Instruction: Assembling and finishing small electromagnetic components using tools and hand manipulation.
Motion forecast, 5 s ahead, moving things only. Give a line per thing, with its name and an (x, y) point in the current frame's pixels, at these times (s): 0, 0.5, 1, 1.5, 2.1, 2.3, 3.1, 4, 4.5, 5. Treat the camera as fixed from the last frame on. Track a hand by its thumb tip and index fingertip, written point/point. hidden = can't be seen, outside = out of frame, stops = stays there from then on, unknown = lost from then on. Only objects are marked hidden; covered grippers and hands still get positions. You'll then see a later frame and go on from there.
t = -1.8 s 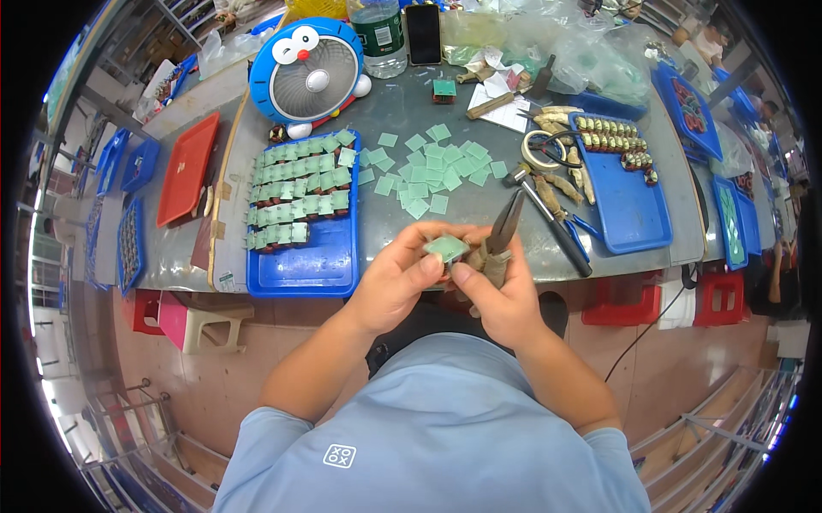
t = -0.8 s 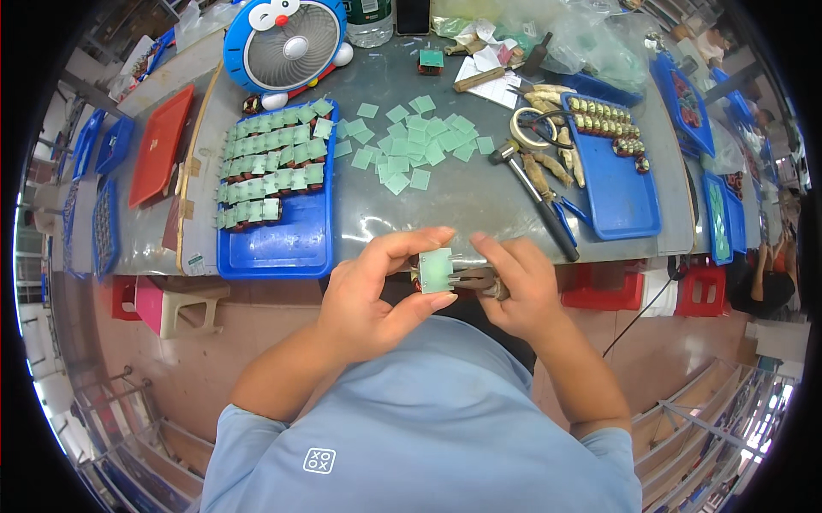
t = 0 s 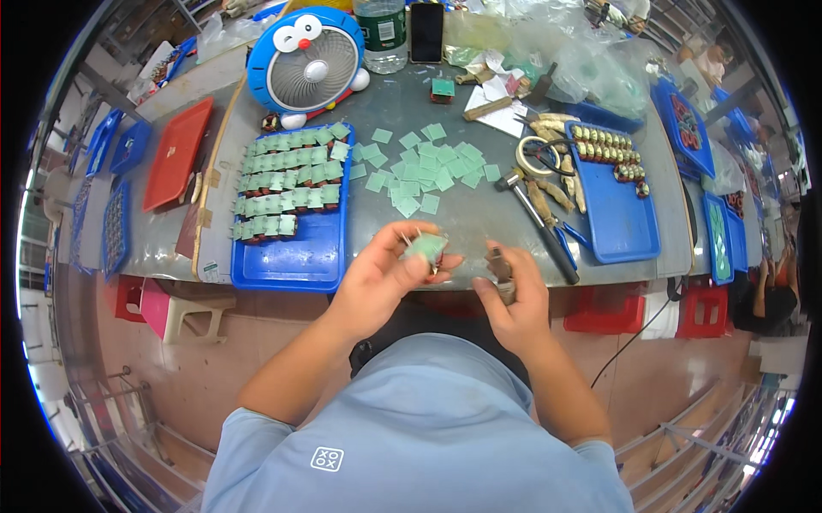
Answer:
copper coil with green base plate: (428, 251) (444, 275) (444, 280) (447, 295) (459, 316) (464, 319) (462, 312) (442, 279) (447, 268) (438, 270)
long-nose pliers with wrapped handles: (498, 268) (487, 270) (487, 276) (484, 296) (493, 326) (497, 333) (501, 316) (488, 286) (492, 278) (485, 278)
left hand: (418, 259)/(430, 228) (420, 272)/(428, 258) (443, 295)/(434, 269) (448, 302)/(433, 271) (459, 335)/(457, 301) (465, 339)/(460, 304) (464, 333)/(460, 289) (405, 262)/(438, 273) (419, 288)/(424, 241) (454, 292)/(445, 242)
right hand: (475, 285)/(488, 250) (451, 294)/(457, 263) (454, 298)/(458, 269) (448, 310)/(460, 269) (440, 328)/(470, 284) (442, 329)/(477, 288) (446, 326)/(474, 288) (445, 311)/(460, 264) (451, 303)/(468, 254) (444, 301)/(462, 253)

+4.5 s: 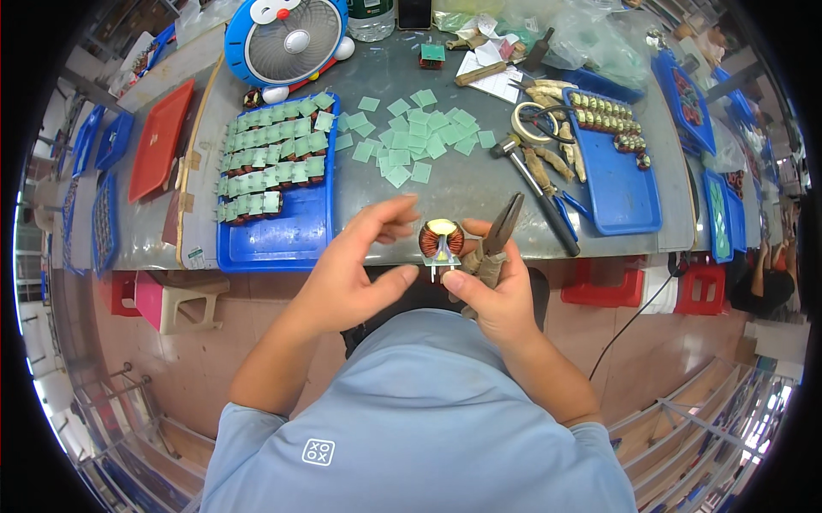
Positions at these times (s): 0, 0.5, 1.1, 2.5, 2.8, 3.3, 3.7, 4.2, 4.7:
copper coil with green base plate: (442, 241) (433, 243) (451, 192) (397, 194) (409, 195) (427, 181) (428, 185) (457, 234) (455, 248)
long-nose pliers with wrapped handles: (491, 251) (482, 252) (507, 215) (488, 221) stops
small mallet with black grip: (537, 195) (537, 195) (537, 195) (527, 178) (540, 178) (479, 224) (521, 237) (509, 209) (501, 222)
left hand: (413, 263)/(417, 213) (450, 266)/(440, 213) (438, 228)/(430, 140) (402, 208)/(409, 188) (415, 213)/(416, 178) (433, 199)/(442, 173) (433, 206)/(445, 180) (438, 246)/(462, 212) (431, 257)/(451, 226)
right hand: (447, 278)/(464, 226) (439, 277)/(458, 225) (456, 233)/(480, 183) (512, 206)/(523, 189) (544, 202)/(549, 191) (508, 258)/(500, 218) (533, 259)/(531, 226) (492, 236)/(476, 210) (461, 259)/(458, 229)

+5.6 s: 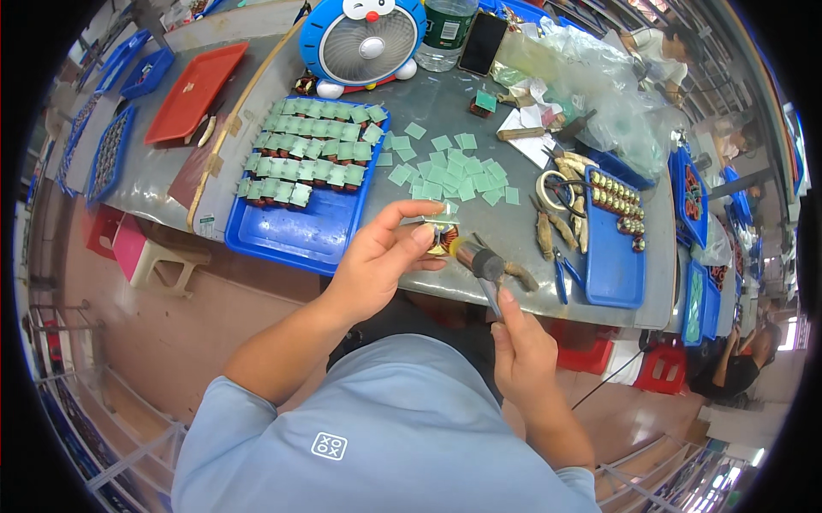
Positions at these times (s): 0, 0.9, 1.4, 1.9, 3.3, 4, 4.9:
copper coil with green base plate: (441, 237) (446, 226) (430, 219) (429, 223) (412, 244) (431, 213) (440, 217)
small mallet with black grip: (496, 301) (547, 334) (512, 282) (512, 283) (467, 292) (541, 250) (549, 262)
left hand: (424, 230)/(439, 210) (425, 218)/(439, 196) (403, 205)/(425, 193) (401, 208)/(424, 198) (387, 208)/(421, 209) (429, 228)/(433, 176) (434, 233)/(443, 183)
right hand: (493, 326)/(502, 289) (513, 319)/(518, 294) (512, 314)/(524, 279) (511, 316)/(520, 281) (475, 333)/(483, 290) (538, 262)/(544, 245) (489, 279)/(508, 259)

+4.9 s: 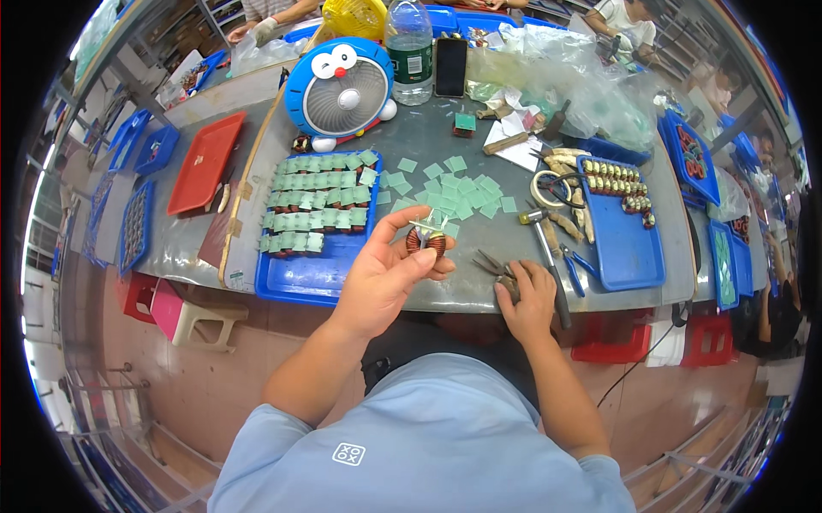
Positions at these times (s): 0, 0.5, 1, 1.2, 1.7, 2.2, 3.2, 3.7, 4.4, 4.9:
copper coil with green base plate: (426, 239) (415, 243) (384, 252) (368, 254) (380, 264) (388, 249) (384, 259) (385, 262) (391, 258) (394, 257)
blue-handled wire cutters: (574, 264) (574, 264) (574, 264) (574, 264) (567, 251) (551, 272) (413, 273) (411, 268) (423, 271) (426, 272)
left hand: (422, 254)/(425, 208) (423, 255)/(423, 216) (357, 222)/(414, 232) (338, 226)/(396, 235) (353, 235)/(402, 252) (363, 222)/(412, 233) (347, 239)/(407, 239) (353, 243)/(410, 241) (356, 243)/(413, 233) (363, 248)/(410, 227)
right hand: (502, 287)/(516, 265) (500, 287)/(513, 264) (505, 289)/(519, 266) (509, 283)/(522, 261) (568, 260)/(573, 250) (569, 262)/(550, 241) (420, 293)/(427, 261) (426, 289)/(432, 251) (430, 289)/(440, 257) (429, 291)/(443, 259)

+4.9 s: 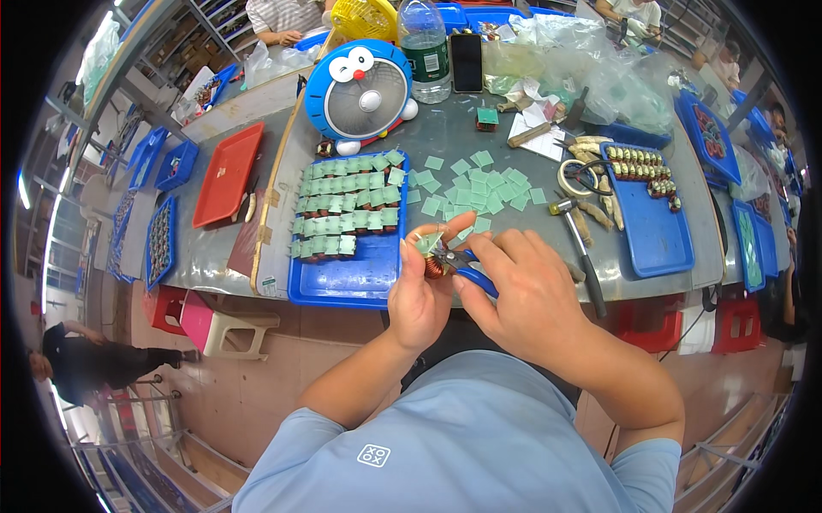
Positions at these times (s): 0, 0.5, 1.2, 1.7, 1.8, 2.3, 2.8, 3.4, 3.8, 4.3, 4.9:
copper coil with green base plate: (432, 254) (430, 252) (423, 255) (430, 259) (430, 260) (435, 262) (430, 258) (434, 258) (439, 264) (433, 253) (458, 255)
blue-handled wire cutters: (465, 267) (465, 269) (468, 264) (467, 269) (468, 269) (475, 274) (488, 266) (463, 261) (468, 260) (508, 255) (486, 297)
left hand: (400, 246)/(445, 223) (407, 251)/(440, 224) (385, 248)/(436, 226) (390, 251)/(443, 228) (392, 251)/(444, 228) (392, 250)/(454, 236) (387, 247)/(447, 234) (392, 242)/(451, 228) (401, 243)/(461, 233) (397, 233)/(456, 231) (421, 239)/(481, 229)
right hand: (468, 286)/(480, 253) (466, 289)/(475, 253) (464, 280)/(472, 250) (464, 286)/(472, 258) (464, 286)/(470, 259) (466, 290)/(467, 263) (469, 283)/(470, 262) (473, 276)/(478, 231) (483, 268)/(482, 232) (488, 272)/(497, 246) (472, 287)/(475, 256)

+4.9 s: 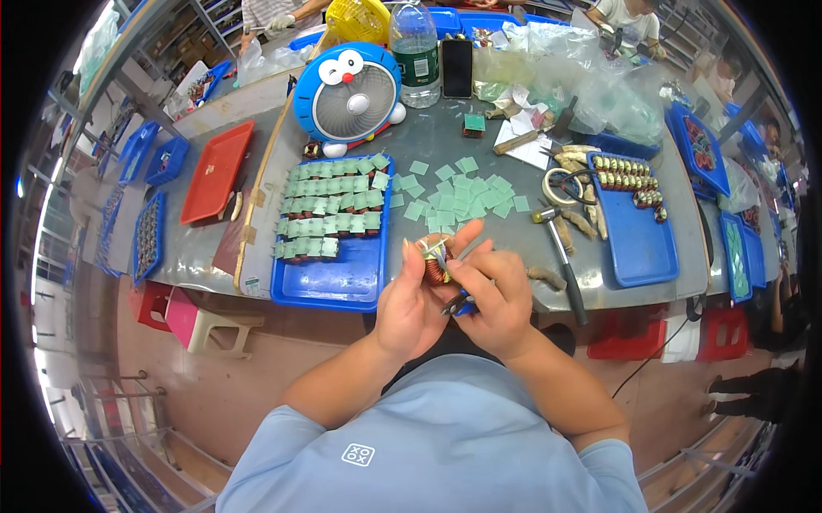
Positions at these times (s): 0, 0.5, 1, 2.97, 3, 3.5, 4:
copper coil with green base plate: (437, 260) (478, 237) (482, 242) (465, 231) (464, 231) (463, 236) (467, 237)
blue-handled wire cutters: (461, 304) (515, 272) (534, 262) (503, 240) (502, 240) (500, 241) (515, 241)
left hand: (400, 244)/(460, 236) (455, 256)/(469, 212) (470, 251)/(468, 211) (467, 250)/(455, 212) (468, 251)/(454, 212) (469, 256)/(453, 214) (472, 260)/(454, 219)
right hand: (451, 292)/(453, 263) (480, 264)/(491, 237) (497, 268)/(513, 228) (504, 253)/(513, 213) (504, 253)/(513, 212) (504, 255)/(512, 218) (507, 255)/(513, 220)

